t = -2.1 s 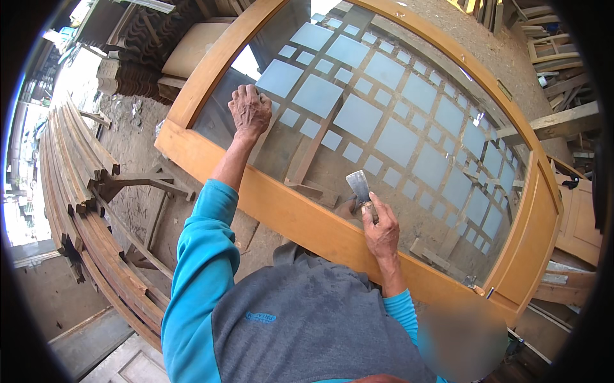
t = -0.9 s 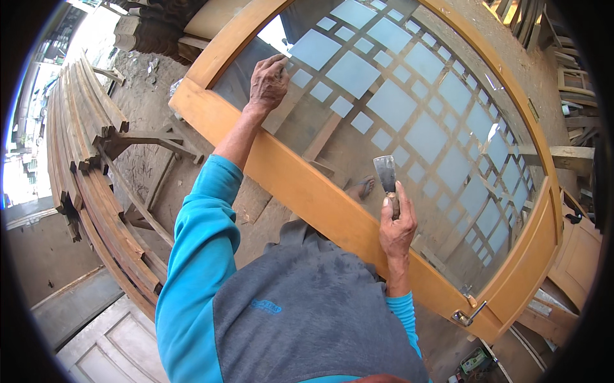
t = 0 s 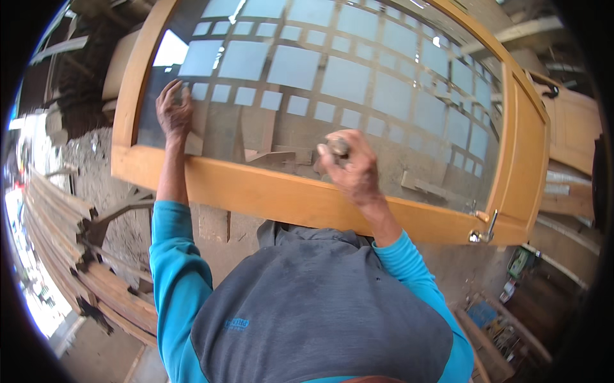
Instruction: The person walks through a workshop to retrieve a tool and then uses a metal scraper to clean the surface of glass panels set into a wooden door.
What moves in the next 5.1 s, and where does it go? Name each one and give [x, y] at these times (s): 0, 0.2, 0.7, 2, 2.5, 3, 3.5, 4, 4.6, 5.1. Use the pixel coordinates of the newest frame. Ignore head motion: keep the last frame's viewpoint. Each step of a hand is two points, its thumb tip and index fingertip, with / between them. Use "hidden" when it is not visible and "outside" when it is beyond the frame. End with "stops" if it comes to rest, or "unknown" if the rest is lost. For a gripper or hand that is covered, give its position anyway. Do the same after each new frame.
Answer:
metal scraper with worn wooden handle: [338, 148] [320, 154] [449, 196] [495, 173] stops
left hand: [186, 89]/[181, 82] [191, 83]/[186, 75] [193, 83]/[183, 74] [289, 72]/[262, 60] [283, 70]/[258, 59] stops
right hand: [325, 149]/[333, 141] [321, 158]/[325, 151] [438, 189]/[437, 183] [489, 171]/[483, 175] stops

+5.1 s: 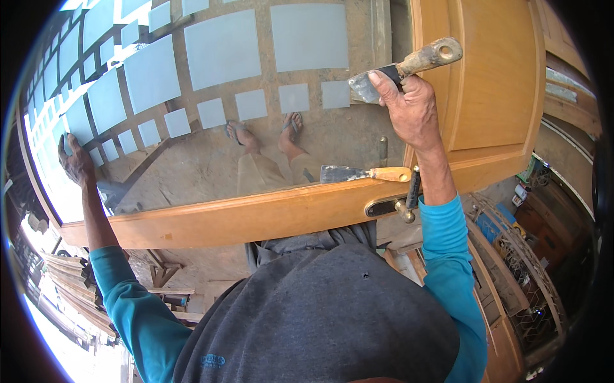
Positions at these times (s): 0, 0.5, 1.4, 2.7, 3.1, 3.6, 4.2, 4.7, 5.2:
metal scraper with worn wooden handle: [402, 70] [402, 69] [392, 62] [363, 46] [361, 47] [361, 44] [390, 28] [344, 159] [325, 152]
right hand: [373, 76]/[372, 83] [372, 77]/[371, 86] [359, 69]/[357, 75] [333, 72]/[325, 65] [334, 71]/[323, 62] [336, 68]/[325, 61] [359, 41]/[349, 40] [345, 134]/[331, 117] [337, 126]/[327, 110]

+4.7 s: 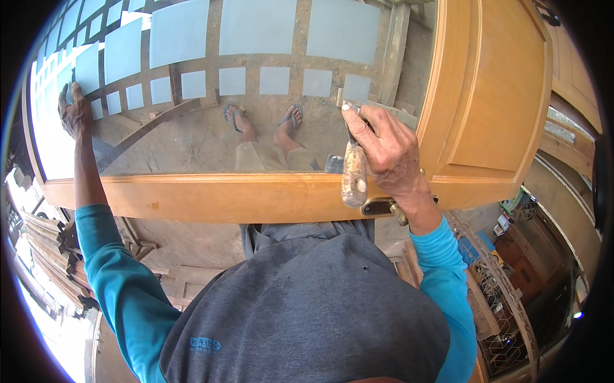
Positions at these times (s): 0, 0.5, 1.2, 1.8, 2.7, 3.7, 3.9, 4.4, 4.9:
metal scraper with worn wooden handle: [353, 151] [336, 141] [341, 125] [378, 108] [377, 100] [372, 89] stops
left hand: [75, 82]/[66, 84] [73, 82]/[64, 84] [71, 92]/[67, 94] [82, 80]/[70, 88] [77, 84]/[66, 87] [145, 65]/[112, 62] [175, 64]/[133, 60] [200, 70]/[154, 60] [206, 64]/[160, 52]
right hand: [357, 128]/[349, 108] [351, 118]/[346, 101] [358, 103]/[346, 79] [392, 111]/[381, 73] [375, 114]/[376, 72] [367, 99]/[369, 63] [363, 99]/[365, 61] stops

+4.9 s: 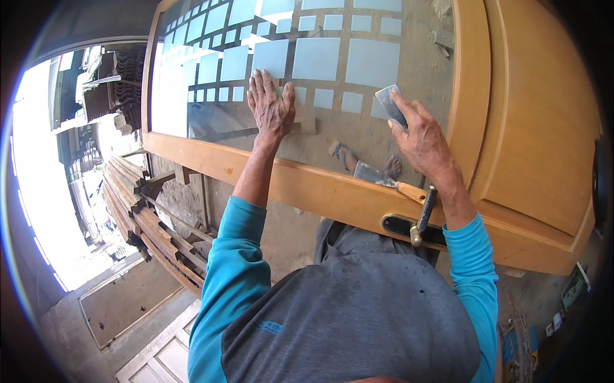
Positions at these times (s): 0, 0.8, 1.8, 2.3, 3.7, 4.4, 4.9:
metal scraper with worn wooden handle: [399, 117] [412, 123] [425, 107] [426, 103] [414, 104] [268, 99] [267, 95]
left hand: [290, 85]/[261, 71] [296, 86]/[269, 68] [295, 97]/[273, 80] [296, 94]/[275, 76] [299, 92]/[280, 73] [250, 94]/[263, 91] [254, 87]/[267, 93]
right hand: [394, 124]/[396, 95] [409, 130]/[408, 102] [421, 112]/[417, 94] [422, 111]/[417, 90] [406, 108]/[403, 86] [270, 107]/[264, 86] [267, 101]/[266, 82]

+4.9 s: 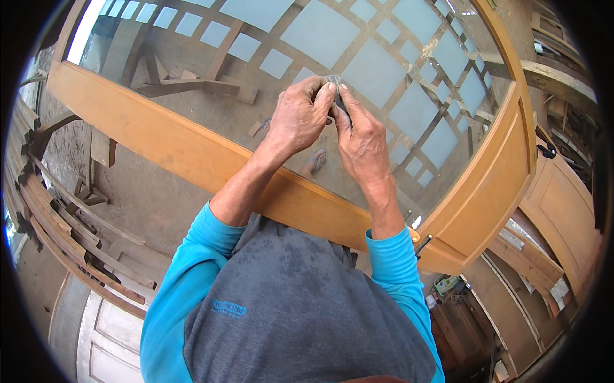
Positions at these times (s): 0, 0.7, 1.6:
left hand: [332, 86]/[331, 97] [331, 91]/[322, 107] [334, 89]/[329, 108]

